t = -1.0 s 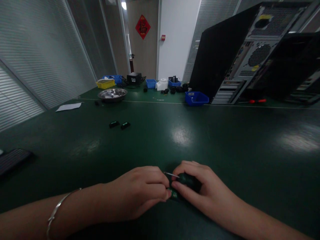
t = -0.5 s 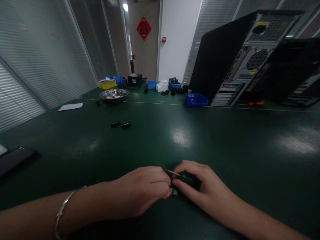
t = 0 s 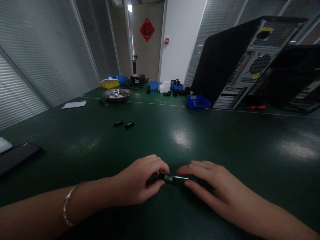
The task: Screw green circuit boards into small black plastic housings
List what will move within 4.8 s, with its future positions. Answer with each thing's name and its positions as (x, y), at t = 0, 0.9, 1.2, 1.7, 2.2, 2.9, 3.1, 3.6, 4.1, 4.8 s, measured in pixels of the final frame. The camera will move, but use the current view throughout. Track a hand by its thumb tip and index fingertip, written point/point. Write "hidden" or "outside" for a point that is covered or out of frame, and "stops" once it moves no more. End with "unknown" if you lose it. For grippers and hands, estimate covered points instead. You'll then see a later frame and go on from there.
small dark green screwdriver: (190, 180) (181, 176) (182, 175) (184, 176) (182, 177) (183, 178) (184, 178) (187, 174) stops
small black plastic housing: (168, 179) (164, 172) (165, 171) (161, 166) (162, 168) (163, 172) (163, 174) (163, 175) (159, 172) (164, 178)
small green circuit board: (169, 178) (164, 171) (165, 170) (161, 164) (162, 168) (163, 172) (163, 173) (164, 175) (159, 172) (163, 177)
left hand: (161, 182)/(169, 177) (165, 177)/(170, 171) (166, 177)/(171, 172) (162, 171)/(169, 163) (163, 174)/(166, 169) (164, 177)/(168, 172) (163, 176)/(169, 173) (163, 182)/(172, 159) (161, 181)/(169, 168) (161, 182)/(164, 176)
right hand: (186, 182)/(174, 179) (182, 179)/(167, 168) (182, 178)/(166, 169) (183, 178)/(167, 170) (182, 178)/(168, 170) (181, 179)/(170, 174) (180, 179)/(171, 177) (182, 175)/(173, 175) (182, 175)/(173, 176) (182, 176)/(178, 178)

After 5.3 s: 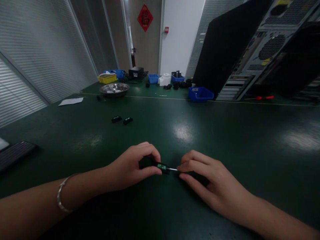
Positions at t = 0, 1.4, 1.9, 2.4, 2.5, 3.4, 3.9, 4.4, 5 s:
small black plastic housing: (162, 168) (165, 172) stops
small green circuit board: (162, 167) hidden hidden (158, 157) (158, 157) (164, 161) (169, 168) (168, 172) (167, 174)
left hand: (160, 172)/(160, 166) (157, 187)/(164, 159) (148, 161)/(147, 160) (158, 160)/(160, 155) (158, 159)/(161, 156) (164, 161)/(164, 163) (169, 170)/(168, 170) (167, 170)/(168, 171) (168, 187)/(168, 174)
right hand: (184, 174)/(178, 179) (185, 171)/(180, 170) (185, 174)/(179, 172) (183, 174)/(177, 173) stops

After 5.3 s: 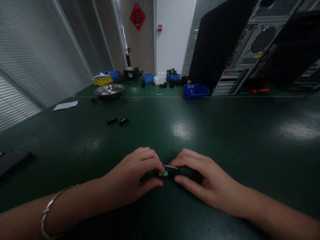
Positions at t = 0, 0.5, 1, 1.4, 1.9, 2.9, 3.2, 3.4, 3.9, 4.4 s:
small dark green screwdriver: (183, 171) (183, 176) (183, 184) (185, 183) (187, 180) (188, 174) stops
small black plastic housing: (162, 174) (165, 176) (162, 176) (162, 175) (164, 181) (114, 114) (103, 119) (100, 119) (105, 120) (105, 120)
small green circuit board: (163, 173) (165, 175) (163, 174) (162, 174) (138, 142) (116, 112) (103, 118) hidden hidden hidden
small black plastic housing: (112, 121) (112, 121) (112, 121) (112, 121) (112, 121) (112, 121) (112, 121) (112, 121) (111, 116) (129, 124)
small green circuit board: (112, 120) (112, 120) (112, 120) (112, 120) (112, 120) (112, 120) (112, 120) (112, 120) (110, 115) (128, 123)
left hand: (158, 180)/(164, 176) (161, 177)/(161, 181) (163, 186)/(161, 186) (161, 183)/(162, 189) (161, 176)/(154, 189) (117, 118)/(115, 112) (105, 121)/(103, 117) (105, 116)/(104, 114) (112, 119)/(109, 116) (128, 129)/(128, 124)
right hand: (177, 179)/(169, 174) (178, 181)/(166, 177) (180, 184)/(169, 180) (182, 185)/(164, 180) (183, 184)/(165, 184) (180, 176)/(164, 166) (179, 178)/(166, 171) (179, 179)/(167, 174) (180, 179)/(167, 173) (178, 179)/(168, 170)

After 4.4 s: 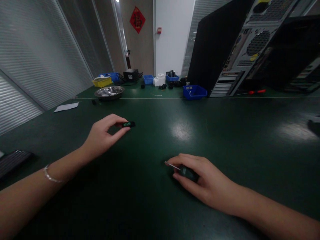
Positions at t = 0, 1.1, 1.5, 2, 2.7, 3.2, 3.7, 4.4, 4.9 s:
small dark green screwdriver: (184, 171) (179, 169) (179, 170) (179, 172) (179, 164) (179, 161) (180, 167) (180, 170) (179, 164)
small black plastic housing: (129, 125) (154, 164) (154, 166) (154, 168) (155, 169) (156, 174) (155, 161) (157, 166) (157, 169)
small green circuit board: (127, 124) (153, 163) (154, 165) (154, 167) (156, 168) (156, 173) (155, 160) (156, 166) (157, 168)
left hand: (128, 130)/(128, 124) (152, 170)/(158, 166) (153, 173)/(158, 167) (153, 174)/(160, 169) (153, 170)/(159, 163) (151, 176)/(164, 174) (152, 167)/(157, 161) (151, 170)/(160, 165) (155, 188)/(161, 165)
right hand: (176, 177)/(166, 169) (176, 174)/(167, 171) (176, 173)/(168, 172) (175, 176)/(168, 175) (176, 167)/(167, 163) (177, 166)/(167, 159) (178, 170)/(165, 164) (177, 173)/(166, 170) (178, 170)/(167, 164)

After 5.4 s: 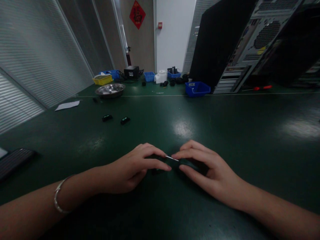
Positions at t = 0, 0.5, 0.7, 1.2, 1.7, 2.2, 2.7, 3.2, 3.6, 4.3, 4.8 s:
small dark green screwdriver: (184, 163) (184, 165) (184, 165) (184, 167) (183, 168) (183, 166) (184, 163) (184, 163) (184, 163) (184, 163) (184, 170)
small black plastic housing: (159, 170) (158, 158) (159, 160) (159, 162) (159, 163) (160, 164) (160, 168) (161, 169) (152, 164) (156, 163) (158, 165)
small green circuit board: (159, 169) (157, 157) (158, 159) (159, 161) (158, 162) (158, 161) (161, 166) (162, 168) (152, 163) (155, 163) (157, 164)
left hand: (144, 170)/(172, 172) (152, 162)/(155, 158) (153, 164)/(156, 159) (154, 166)/(158, 162) (154, 166)/(159, 163) (155, 167)/(159, 163) (159, 179)/(164, 158) (150, 177)/(173, 166) (157, 176)/(163, 160) (154, 170)/(161, 161) (156, 171)/(163, 164)
right hand: (182, 166)/(170, 160) (183, 169)/(171, 165) (184, 170)/(171, 166) (184, 171)/(170, 168) (182, 171)/(170, 167) (181, 170)/(169, 165) (183, 166)/(172, 162) (183, 166)/(172, 162) (182, 166)/(173, 162) (182, 167)/(173, 164) (182, 173)/(171, 172)

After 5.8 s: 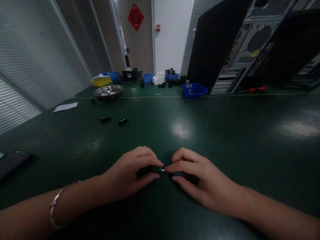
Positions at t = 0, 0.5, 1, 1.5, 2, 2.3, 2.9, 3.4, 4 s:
small dark green screwdriver: (180, 174) (182, 156) (180, 160) (179, 163) (180, 167) (182, 168) (181, 164) (178, 171) (176, 174)
small black plastic housing: (158, 171) (157, 169) (159, 170) (164, 172) (163, 171) (159, 172) (158, 171) (160, 173) (161, 175)
small green circuit board: (158, 169) (164, 160) (164, 160) (170, 167) (172, 169) (173, 171) (172, 168) (166, 173) (166, 178)
left hand: (156, 174)/(164, 168) (154, 176)/(161, 144) (158, 176)/(163, 168) (162, 177)/(168, 171) (160, 181)/(168, 170) (162, 191)/(170, 168) (160, 186)/(167, 167) (165, 189)/(166, 154) (166, 190)/(171, 160)
right hand: (178, 178)/(165, 174) (181, 159)/(171, 153) (178, 164)/(165, 154) (175, 167)/(165, 164) (175, 172)/(160, 159) (178, 173)/(161, 161) (178, 173)/(164, 161) (171, 181)/(158, 164) (174, 182)/(158, 167)

